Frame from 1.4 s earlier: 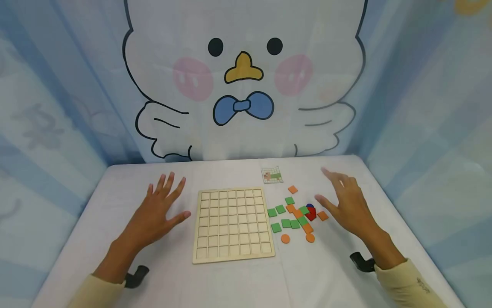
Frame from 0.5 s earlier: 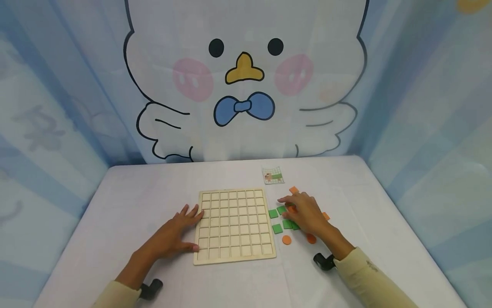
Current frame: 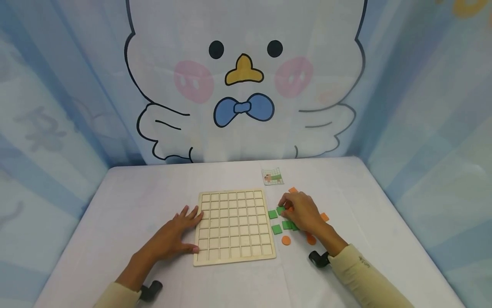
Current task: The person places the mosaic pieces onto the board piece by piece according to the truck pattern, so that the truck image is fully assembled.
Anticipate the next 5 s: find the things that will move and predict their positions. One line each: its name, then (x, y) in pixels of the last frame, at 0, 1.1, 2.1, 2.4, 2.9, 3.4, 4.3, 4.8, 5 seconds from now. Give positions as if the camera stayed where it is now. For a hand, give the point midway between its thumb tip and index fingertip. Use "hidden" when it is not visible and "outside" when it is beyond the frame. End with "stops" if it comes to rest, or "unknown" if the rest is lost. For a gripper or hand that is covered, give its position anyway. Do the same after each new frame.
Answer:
green square tile: (281, 210) (265, 226) stops
green square tile: (290, 201) (290, 201) (290, 201) (290, 201) (290, 201) (290, 202) (270, 210) (263, 218) (262, 219)
right hand: (281, 210) (267, 223) (267, 221) (280, 210) (293, 200) (292, 200) (273, 207) (265, 215) (264, 216)

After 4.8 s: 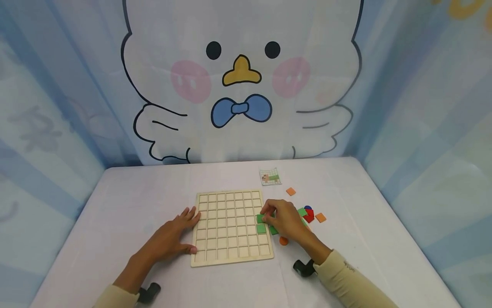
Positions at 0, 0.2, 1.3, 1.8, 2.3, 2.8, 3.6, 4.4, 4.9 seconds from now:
green square tile: (270, 215) (270, 215) (270, 215) (270, 215) (270, 213) (258, 220) (251, 230) stops
right hand: (262, 216) (262, 217) (271, 211) (271, 213) (272, 210) (261, 217) (253, 227) (273, 219) (274, 229)

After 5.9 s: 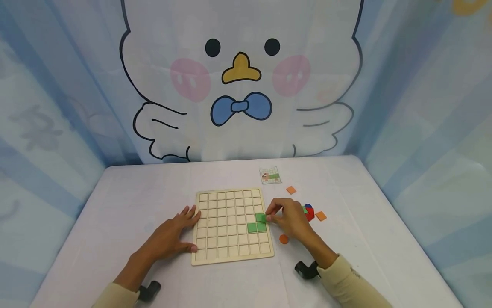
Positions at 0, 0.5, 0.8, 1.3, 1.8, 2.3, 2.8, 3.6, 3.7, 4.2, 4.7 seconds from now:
green square tile: (263, 219) (252, 217) stops
green square tile: (285, 224) (285, 224) (285, 224) (285, 224) (285, 224) (285, 224) (285, 224) (273, 222) (270, 222) (252, 223) (243, 225)
right hand: (267, 216) (254, 214) (252, 215) (252, 215) (271, 209) (286, 214) (286, 223) (275, 220) (272, 220) (254, 220) (245, 223)

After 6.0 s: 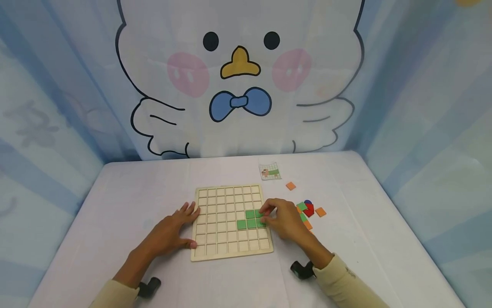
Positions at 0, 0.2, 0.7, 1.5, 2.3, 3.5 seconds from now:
green square tile: (294, 220) (293, 220) (293, 220) (285, 221) (251, 220) (231, 226)
right hand: (262, 216) (273, 214) (292, 216) (287, 219) (254, 216) (233, 224)

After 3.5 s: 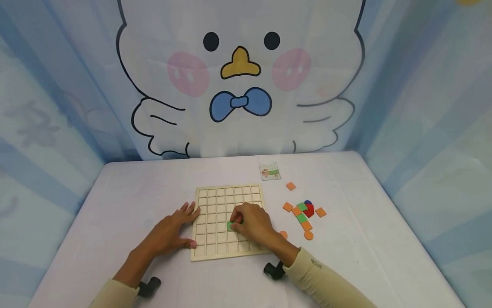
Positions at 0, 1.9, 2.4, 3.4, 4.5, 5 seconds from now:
green square tile: (301, 206) (301, 206) (301, 206) (284, 206) (240, 215) (240, 215)
right hand: (233, 224) (301, 206) (301, 205) (284, 202) (241, 211) (243, 213)

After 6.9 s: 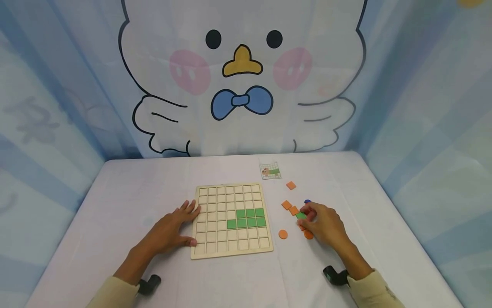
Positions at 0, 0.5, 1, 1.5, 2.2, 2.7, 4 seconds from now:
green square tile: (301, 216) (300, 216) (287, 218) (266, 213) (241, 213) (231, 213) (231, 215)
right hand: (301, 217) (302, 215) (291, 215) (269, 210) (245, 210) (234, 210) (254, 202)

